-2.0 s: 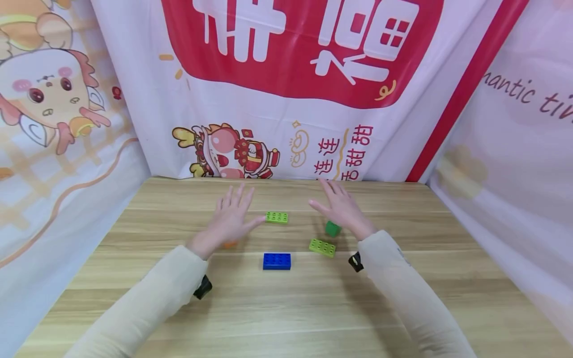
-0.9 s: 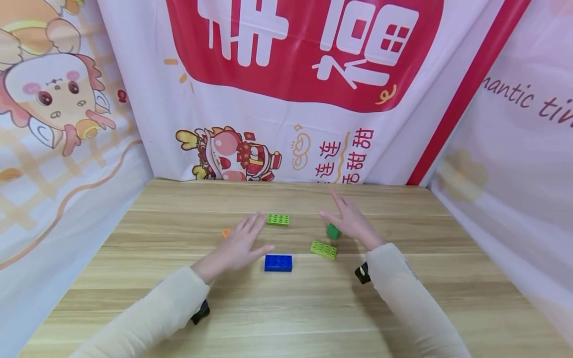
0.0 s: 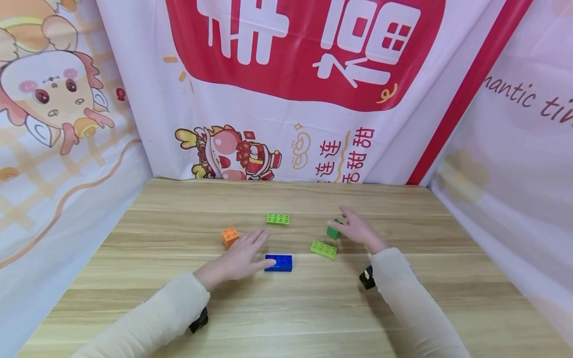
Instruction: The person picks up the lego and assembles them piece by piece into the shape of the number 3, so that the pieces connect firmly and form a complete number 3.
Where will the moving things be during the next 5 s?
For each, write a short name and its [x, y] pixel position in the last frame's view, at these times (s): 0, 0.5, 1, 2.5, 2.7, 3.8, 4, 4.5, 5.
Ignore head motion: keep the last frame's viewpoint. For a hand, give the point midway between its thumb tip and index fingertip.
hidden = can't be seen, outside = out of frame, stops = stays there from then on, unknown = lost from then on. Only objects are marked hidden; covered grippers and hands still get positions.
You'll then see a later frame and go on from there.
green square lego brick: [334, 230] [334, 230] [335, 228] [328, 224] [324, 223] [307, 231] [303, 234] [295, 240] [290, 248]
left hand: [268, 244] [268, 255] [267, 264] stops
right hand: [330, 212] [330, 222] [330, 225] [324, 221] [321, 219] [304, 227] [300, 231] [291, 237] [285, 243]

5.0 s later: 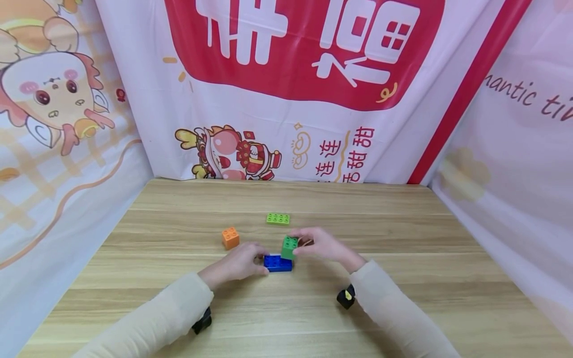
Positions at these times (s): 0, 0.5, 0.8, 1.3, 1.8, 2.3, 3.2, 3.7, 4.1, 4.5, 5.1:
right hand: [285, 243] [282, 247] [281, 248] [281, 250] [281, 251] [280, 250] [280, 250] [281, 248] [289, 238] [298, 233] [310, 233]

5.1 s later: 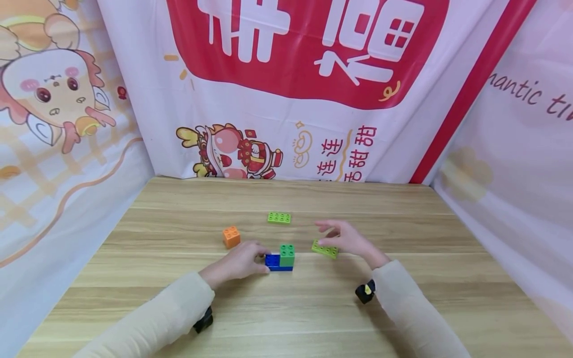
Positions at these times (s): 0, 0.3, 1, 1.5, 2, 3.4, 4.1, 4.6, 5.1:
lime green flat lego plate: [325, 250] [325, 250] [325, 250] [324, 248] [325, 249] [315, 234] [299, 234] [289, 239] [284, 244]
right hand: [312, 232] [317, 234] [323, 241] [324, 248] [326, 251] [315, 237] [301, 237] [290, 240] [283, 245]

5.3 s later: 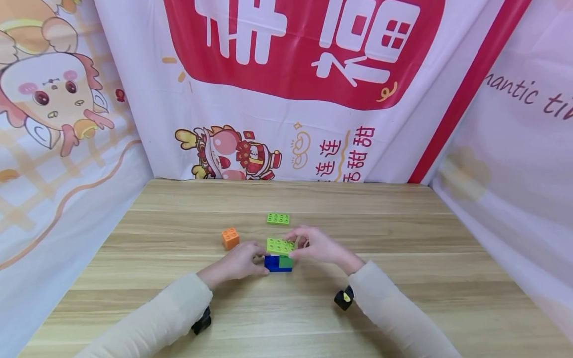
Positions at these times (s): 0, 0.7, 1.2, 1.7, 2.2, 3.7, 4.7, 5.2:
left hand: [265, 263] [265, 263] [265, 263] [265, 264] [266, 264] [265, 264] [261, 250] [253, 234]

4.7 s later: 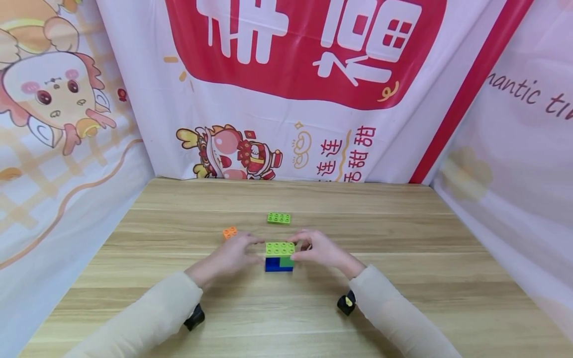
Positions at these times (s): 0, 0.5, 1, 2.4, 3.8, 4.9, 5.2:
orange square lego brick: [230, 233] [230, 233] [230, 233] [232, 236] [250, 223] [275, 232] [281, 235]
left hand: [261, 250] [254, 233] [242, 227] [229, 235] [248, 223] [273, 230] [280, 234]

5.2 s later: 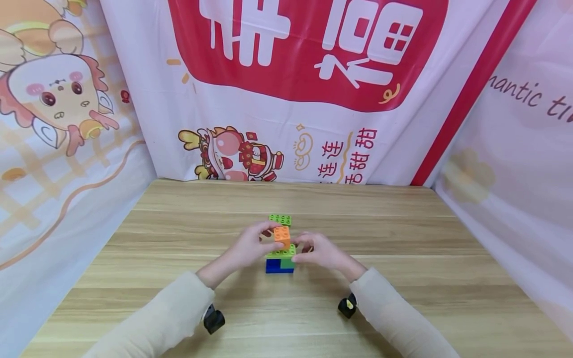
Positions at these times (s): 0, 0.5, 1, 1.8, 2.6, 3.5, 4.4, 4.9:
left hand: [281, 235] [286, 239] [287, 240] [288, 241] [287, 242] [288, 241] [288, 242] [276, 221]

